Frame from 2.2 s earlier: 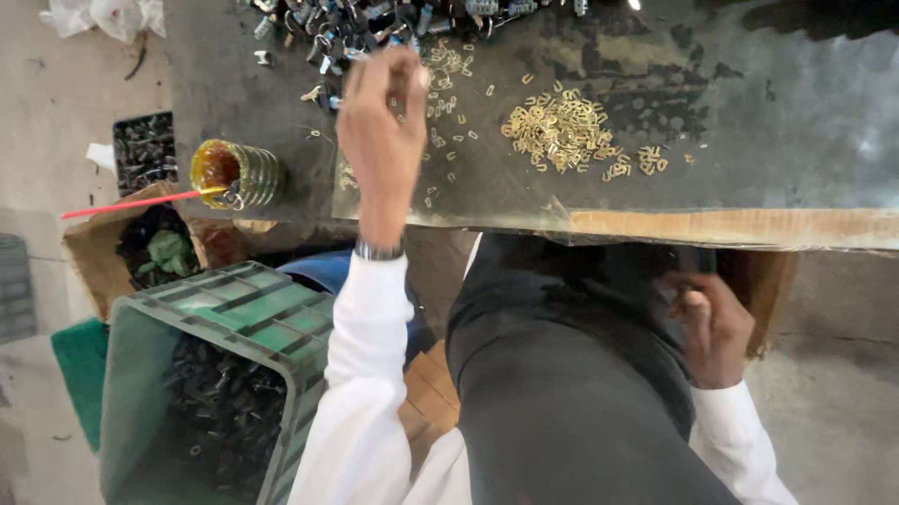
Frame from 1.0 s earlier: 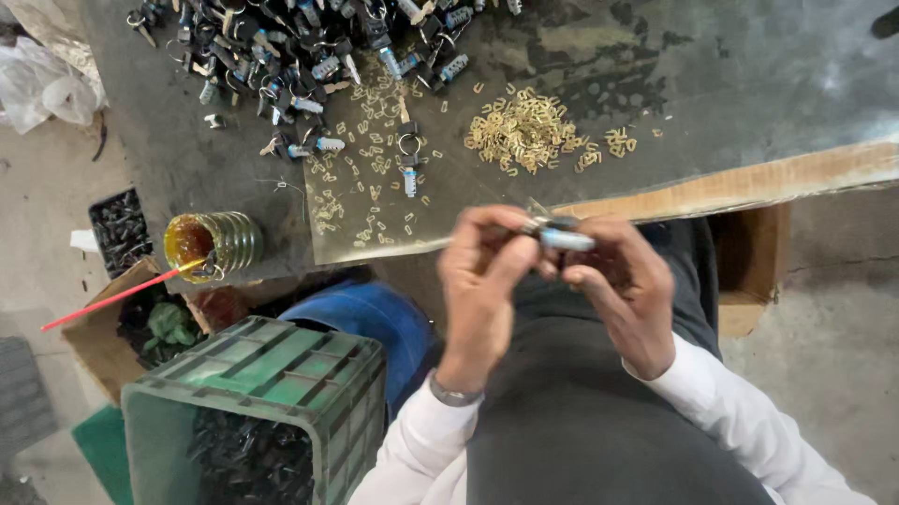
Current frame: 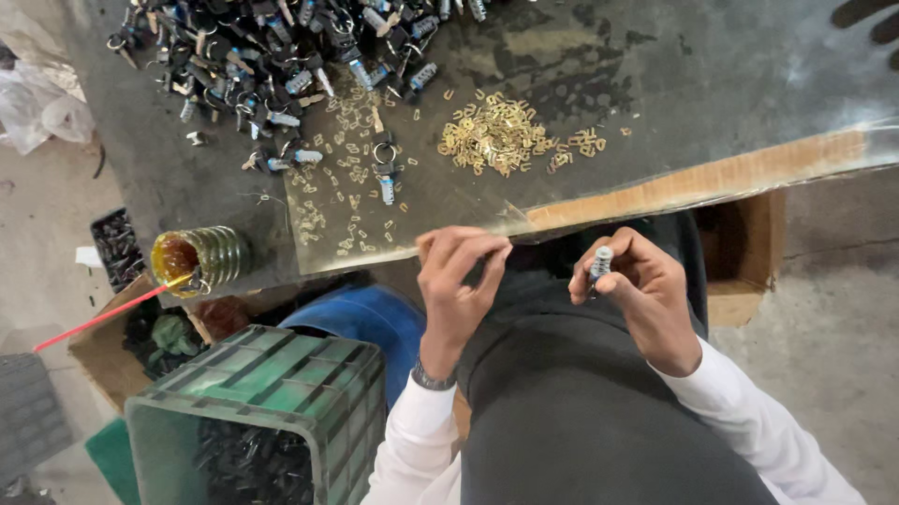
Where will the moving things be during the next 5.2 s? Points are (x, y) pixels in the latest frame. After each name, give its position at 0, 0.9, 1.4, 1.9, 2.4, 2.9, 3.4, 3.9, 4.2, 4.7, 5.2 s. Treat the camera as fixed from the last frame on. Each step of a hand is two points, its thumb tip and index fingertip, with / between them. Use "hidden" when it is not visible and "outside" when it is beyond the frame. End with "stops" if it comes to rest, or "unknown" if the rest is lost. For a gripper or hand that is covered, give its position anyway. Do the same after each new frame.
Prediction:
silver lock cylinder with keys: (601, 265) (600, 261) (598, 261) (598, 268) (550, 261) (537, 252) (566, 255) (615, 275) (627, 267) (677, 287) (662, 279)
black tubular lock housing: hidden hidden hidden hidden hidden hidden (712, 235) (674, 277) (673, 267) (722, 292) (711, 290)
left hand: (505, 247)/(501, 241) (561, 262)/(563, 245) (576, 266)/(570, 257) (581, 273)/(575, 243) (554, 268)/(554, 249) (548, 262)/(558, 236) (549, 261)/(564, 241) (593, 281)/(605, 273) (604, 277)/(598, 259) (649, 290)/(652, 277) (639, 287)/(647, 296)
right hand: (595, 275)/(603, 268) (605, 271)/(612, 269) (603, 275)/(615, 270) (596, 294)/(622, 277) (759, 21)/(811, 3) unknown

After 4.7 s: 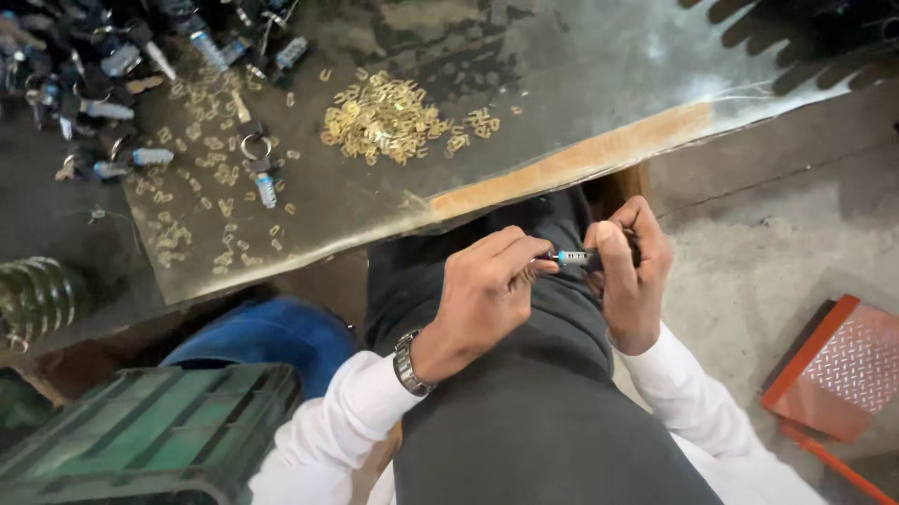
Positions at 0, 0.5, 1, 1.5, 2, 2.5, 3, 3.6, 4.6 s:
silver lock cylinder with keys: (570, 258) (556, 252) (557, 263) (571, 258) (620, 239) hidden hidden hidden hidden
silver lock cylinder with keys: (264, 185) (264, 185) (264, 185) (264, 185) (264, 185) (264, 185) (434, 263) (522, 242) (498, 236)
black tubular lock housing: (607, 257) (598, 257) (593, 260) (597, 255) (648, 242) hidden hidden hidden hidden
left hand: (546, 264)/(548, 251) (538, 263)/(546, 270) (536, 277)/(528, 267) (556, 271)/(553, 260) (529, 270)/(518, 223) (255, 181)/(229, 164) (425, 265)/(400, 230) (442, 225)/(424, 198) (468, 242)/(466, 228)
right hand: (609, 220)/(611, 240) (642, 239)/(595, 240) (611, 235)/(592, 240) (606, 217)/(592, 177) (663, 210)/(660, 195) (569, 217)/(580, 218) (443, 278)/(430, 233) (526, 245)/(494, 251) (507, 254)/(483, 239)

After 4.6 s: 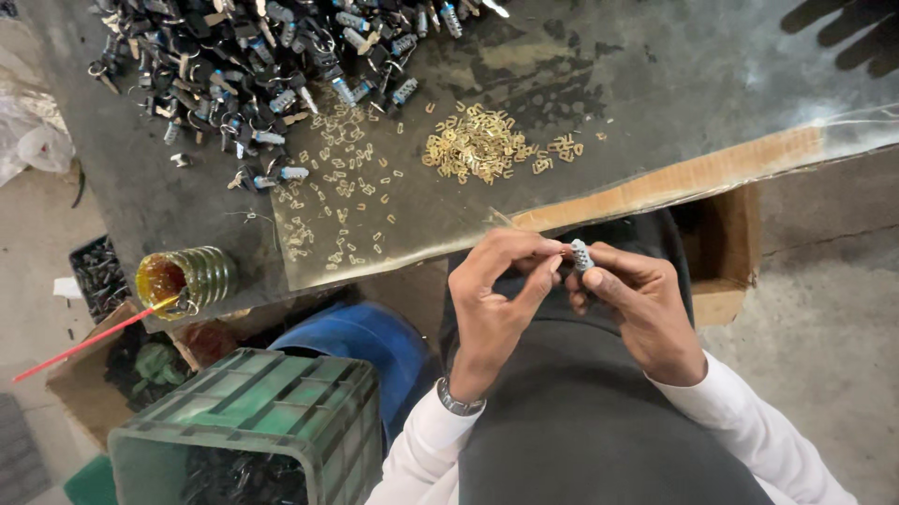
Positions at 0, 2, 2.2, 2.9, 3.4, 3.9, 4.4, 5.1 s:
silver lock cylinder with keys: (582, 257) (539, 281) (534, 268) (532, 250) (562, 256) (624, 276) (638, 290) (726, 255)
black tubular lock housing: hidden hidden hidden hidden (721, 230) (672, 279) (699, 291) (753, 264)
left hand: (552, 259)/(550, 246) (537, 284)/(537, 274) (535, 270)/(536, 261) (529, 257)/(538, 245) (548, 269)/(567, 233) (601, 281)/(604, 269) (615, 302)/(615, 288) (590, 280)/(585, 248)
right hand: (590, 275)/(566, 259) (671, 309)/(682, 252) (765, 59)/(782, 52) outside (740, 239)/(708, 213) (704, 256)/(697, 258) (684, 256)/(696, 277) (777, 225)/(771, 216)

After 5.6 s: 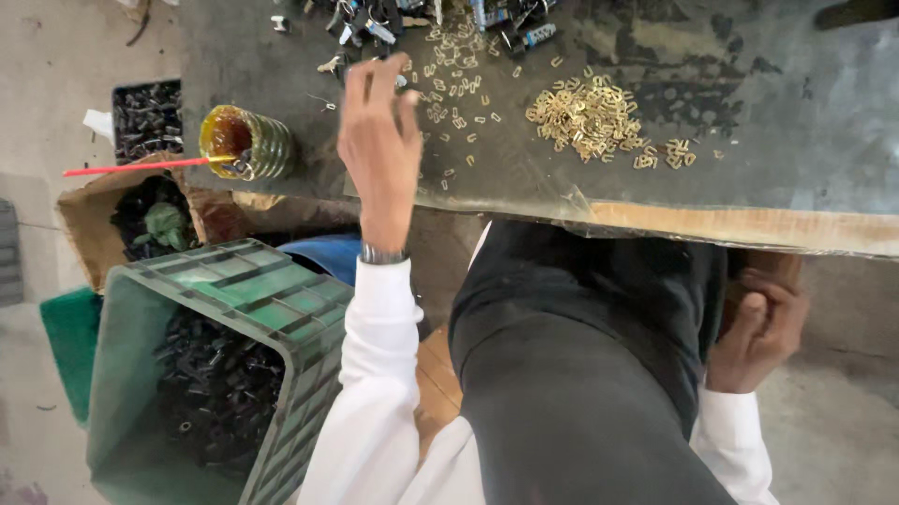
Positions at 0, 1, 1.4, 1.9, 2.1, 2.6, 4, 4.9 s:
silver lock cylinder with keys: (489, 155) (662, 287) (643, 263) (637, 264) (646, 267) (643, 269) (593, 268) (660, 284)
left hand: (412, 100)/(406, 62) (620, 236)/(616, 180) (585, 237)/(586, 230) (636, 258)/(639, 246) (632, 262)/(639, 249) (645, 266)/(642, 254) (620, 282)/(634, 262) (633, 282)/(629, 267)
right hand: (760, 285)/(751, 281) (665, 305)/(641, 285) (666, 274)/(645, 252) (646, 283)/(659, 266) (646, 286)/(683, 276) (649, 281)/(673, 288) unknown

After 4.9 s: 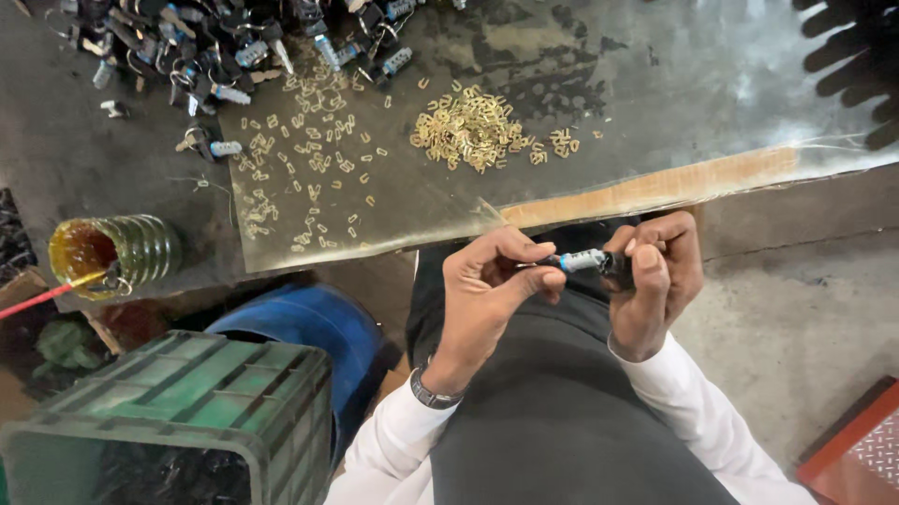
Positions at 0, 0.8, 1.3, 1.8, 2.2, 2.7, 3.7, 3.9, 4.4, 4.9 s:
silver lock cylinder with keys: (579, 261) (670, 269) hidden hidden hidden hidden hidden hidden hidden hidden
silver lock cylinder with keys: (395, 62) (395, 62) (394, 83) (604, 254) (607, 254) (585, 263) (571, 257) (575, 258) (555, 268) (540, 249)
black tubular lock housing: (620, 268) (697, 273) hidden hidden hidden hidden hidden hidden hidden hidden
left hand: (552, 272)/(544, 259) (571, 261)/(581, 227) (386, 96)/(379, 87) (539, 209)/(534, 167) (536, 237)/(507, 174) (514, 254)/(507, 247) (558, 259)/(557, 246) (562, 260)/(562, 248) (548, 271)/(555, 258) (543, 257)/(555, 239)
right hand: (651, 246)/(646, 249) (714, 236)/(691, 254) (639, 245)/(632, 238) (588, 254)/(562, 263) (602, 264)/(574, 256) (567, 280)/(561, 261) (586, 264)/(554, 243) (582, 271)/(554, 249) (735, 225)/(736, 206) outside

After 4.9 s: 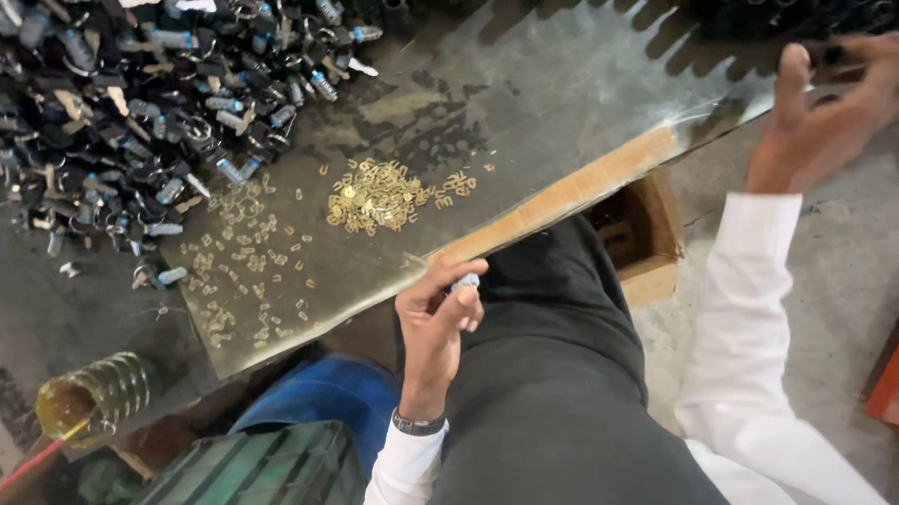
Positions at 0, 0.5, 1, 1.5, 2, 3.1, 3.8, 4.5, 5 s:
silver lock cylinder with keys: (465, 283) (504, 297) (506, 292) (524, 316) (544, 301) hidden hidden hidden hidden
silver lock cylinder with keys: hidden hidden hidden hidden hidden hidden hidden (482, 284) (540, 265)
silver lock cylinder with keys: hidden hidden hidden hidden hidden hidden (243, 161) (282, 196) (282, 196)
black tubular lock housing: hidden (575, 272) (558, 284) (558, 308) (574, 298) (611, 297) hidden hidden hidden
left hand: (471, 289)/(482, 267) (484, 308)/(475, 298) (483, 305)/(479, 296) (496, 322)/(497, 318) (528, 309)/(514, 306) (576, 330)/(574, 302) (252, 174)/(232, 157) (450, 274)/(430, 249) (512, 236)/(481, 182)
right hand: (770, 62)/(825, 48) (592, 276)/(601, 245) (556, 296)/(578, 265) (558, 273)/(564, 290) (592, 255)/(589, 282) (602, 253)/(609, 275) (554, 253)/(553, 235) (469, 294)/(458, 296) (537, 276)/(520, 282)

